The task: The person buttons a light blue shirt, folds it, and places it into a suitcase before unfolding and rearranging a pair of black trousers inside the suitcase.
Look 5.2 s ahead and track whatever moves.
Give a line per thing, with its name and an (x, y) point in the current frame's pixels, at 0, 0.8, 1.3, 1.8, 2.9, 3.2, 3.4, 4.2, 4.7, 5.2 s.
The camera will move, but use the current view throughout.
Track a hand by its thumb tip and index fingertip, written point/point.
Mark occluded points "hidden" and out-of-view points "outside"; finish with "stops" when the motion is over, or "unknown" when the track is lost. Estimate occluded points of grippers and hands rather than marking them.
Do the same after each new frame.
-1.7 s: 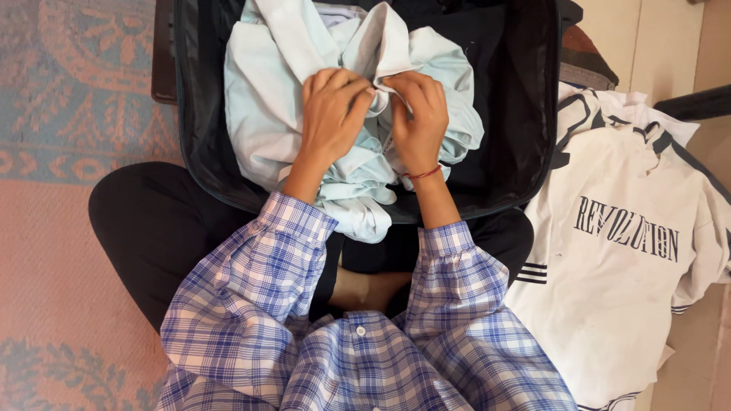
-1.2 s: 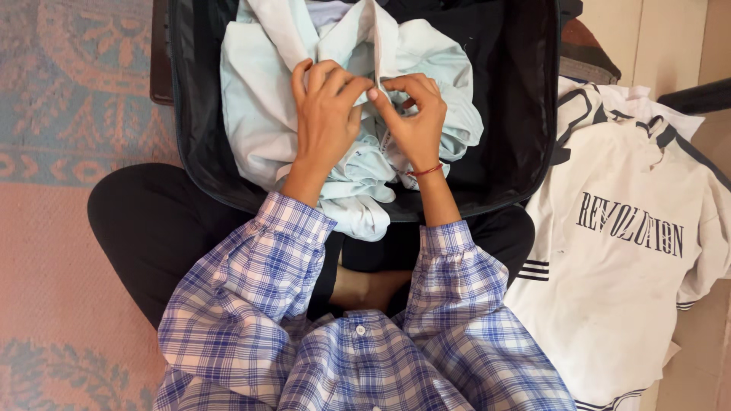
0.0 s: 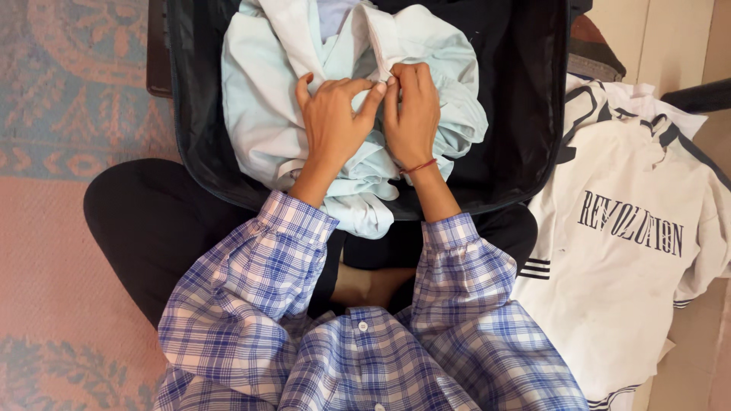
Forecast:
light blue shirt: (352, 116) (354, 116) (357, 116) (353, 113) (353, 115) (354, 114) (353, 113) (358, 115) (355, 118) (551, 299)
left hand: (383, 86)/(372, 91) (371, 93)/(377, 87) (294, 51)/(302, 40) (317, 102)/(309, 70) (323, 59)/(306, 43) (294, 56)/(289, 43) (283, 61)/(281, 48) (310, 37)/(261, 24) (300, 120)/(264, 71) (502, 382)/(532, 226)
right hand: (391, 82)/(393, 75) (398, 70)/(390, 84) (456, 78)/(462, 72) (408, 88)/(420, 62) (393, 82)/(408, 76) (399, 83)/(395, 83) (415, 71)/(414, 71) (400, 97)/(438, 74) (426, 114)/(432, 85) outside

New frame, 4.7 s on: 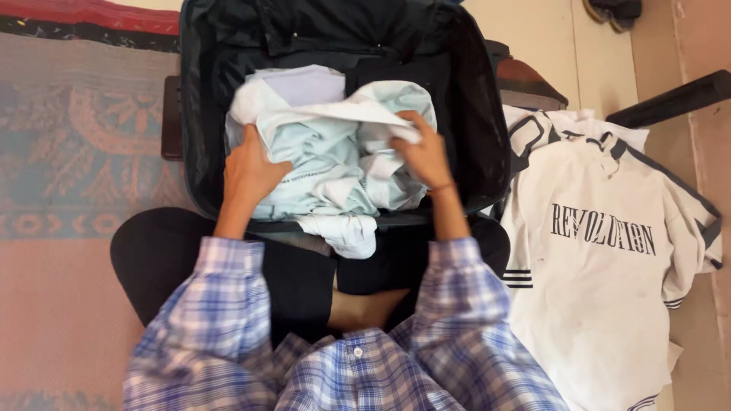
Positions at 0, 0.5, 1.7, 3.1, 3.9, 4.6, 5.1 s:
light blue shirt: (333, 154) (487, 266) (390, 244) outside (566, 376) (553, 341) (525, 275)
left hand: (284, 160)/(251, 123) (434, 326)/(463, 211) (324, 234)/(329, 227) outside (559, 299)/(550, 286) (568, 247)/(561, 238) (554, 143)/(537, 137)
right hand: (396, 144)/(398, 118) (660, 142)/(660, 113) (473, 226)/(489, 188) outside outside outside (727, 204)/(723, 207)

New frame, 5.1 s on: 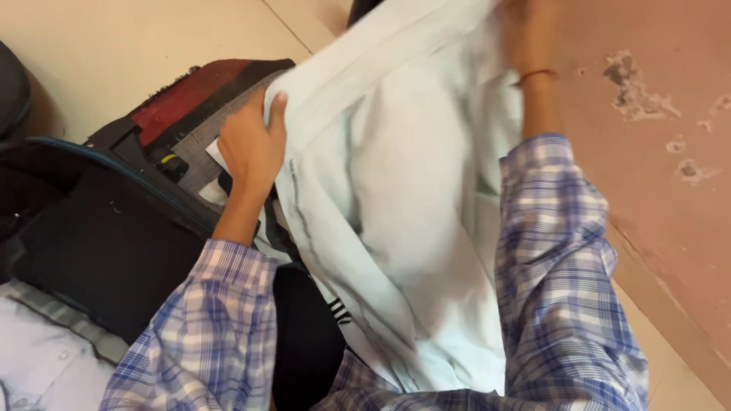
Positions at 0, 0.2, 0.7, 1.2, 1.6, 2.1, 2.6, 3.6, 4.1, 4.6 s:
light blue shirt: (405, 188) (387, 196) (372, 180) (395, 196) (400, 197) (407, 212) (390, 214) (398, 204) (404, 200) (411, 186)
left hand: (283, 100)/(268, 101) (272, 114)/(261, 119) (284, 100)/(224, 81) (402, 325)/(348, 299) (375, 325)/(368, 320) (399, 376)/(401, 379) (389, 376)/(387, 369) (440, 393)/(428, 367) (402, 343)/(423, 317) (405, 359)/(428, 324)
right hand: (490, 4)/(491, 8) (445, 34)/(449, 34) (420, 16)/outside (524, 202)/(537, 201) (565, 180)/(574, 191) (625, 204)/(639, 194) (527, 268)/(533, 270) (488, 320)/(514, 311) (488, 296)/(489, 294) (565, 227)/(568, 220)

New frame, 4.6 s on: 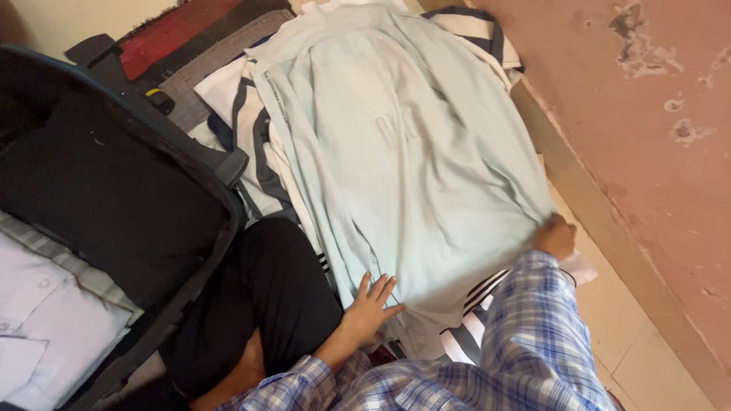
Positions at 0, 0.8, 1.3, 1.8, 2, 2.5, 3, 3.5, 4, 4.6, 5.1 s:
light blue shirt: (394, 166) (417, 144) (394, 143) stops
black trousers: (103, 211) (103, 211) (103, 211) (103, 211) (103, 211) (103, 211) (102, 185) (67, 210) (52, 218) outside outside
left hand: (378, 338)/(404, 305) (399, 342)/(410, 325) (394, 313)/(399, 309) (137, 346)/(126, 323) (49, 303)/(35, 285) (124, 236)/(113, 225) (122, 240)/(110, 227) (121, 241)/(111, 228) (120, 238)/(110, 225) (88, 227)/(82, 215) outside
right hand: (545, 218)/(548, 212) (483, 143)/(505, 130) (436, 156)/(457, 139) (168, 132)/(155, 88) (103, 197)/(80, 175) (164, 227)/(115, 186) (157, 199)/(119, 189) (154, 183)/(118, 172) (169, 180)/(115, 165) (126, 199)/(64, 171) (1, 209)/(0, 187)

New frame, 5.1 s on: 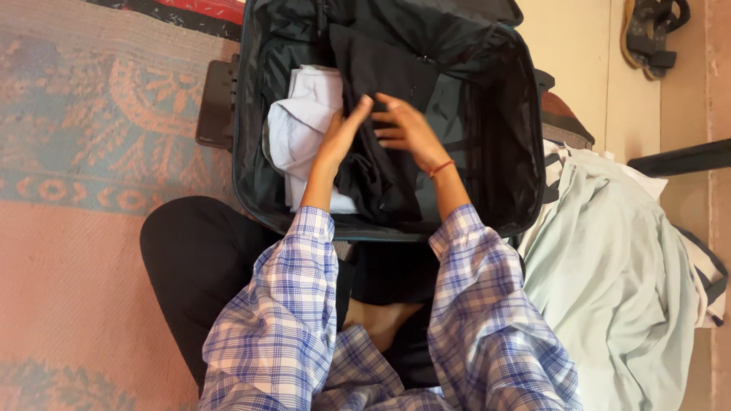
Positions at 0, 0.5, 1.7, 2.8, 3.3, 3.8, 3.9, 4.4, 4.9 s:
black trousers: (383, 120) (389, 125) (378, 99) (355, 109) (353, 107) (352, 109) (357, 108) (387, 74) (399, 32)
left hand: (361, 100)/(350, 103) (370, 146)/(349, 114) (363, 57)/(365, 18) (290, 107)/(265, 102) (293, 105)/(261, 105) (295, 107)/(264, 101) (293, 105)/(264, 99) (310, 75)/(289, 67) (331, 27)/outside
right hand: (394, 110)/(388, 98) (412, 139)/(426, 147) (385, 136)/(371, 148) (439, 140)/(432, 133) (437, 133)/(432, 129) (426, 132)/(422, 129) (427, 129)/(422, 130) (439, 111)/(457, 101) (474, 36)/(504, 24)

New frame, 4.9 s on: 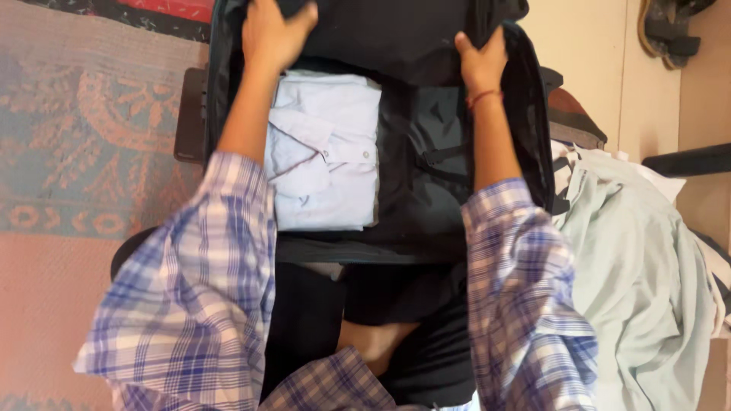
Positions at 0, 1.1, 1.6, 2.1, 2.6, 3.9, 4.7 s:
black trousers: (383, 29) (367, 19) (365, 15) (368, 20) (371, 65) (368, 76) (366, 82)
left hand: (311, 24)/outside (296, 43)/(286, 43) (302, 51)/(281, 46) (272, 33)/(276, 42) (302, 119)/(267, 74) (309, 127)/(285, 78) (319, 122)/(303, 97)

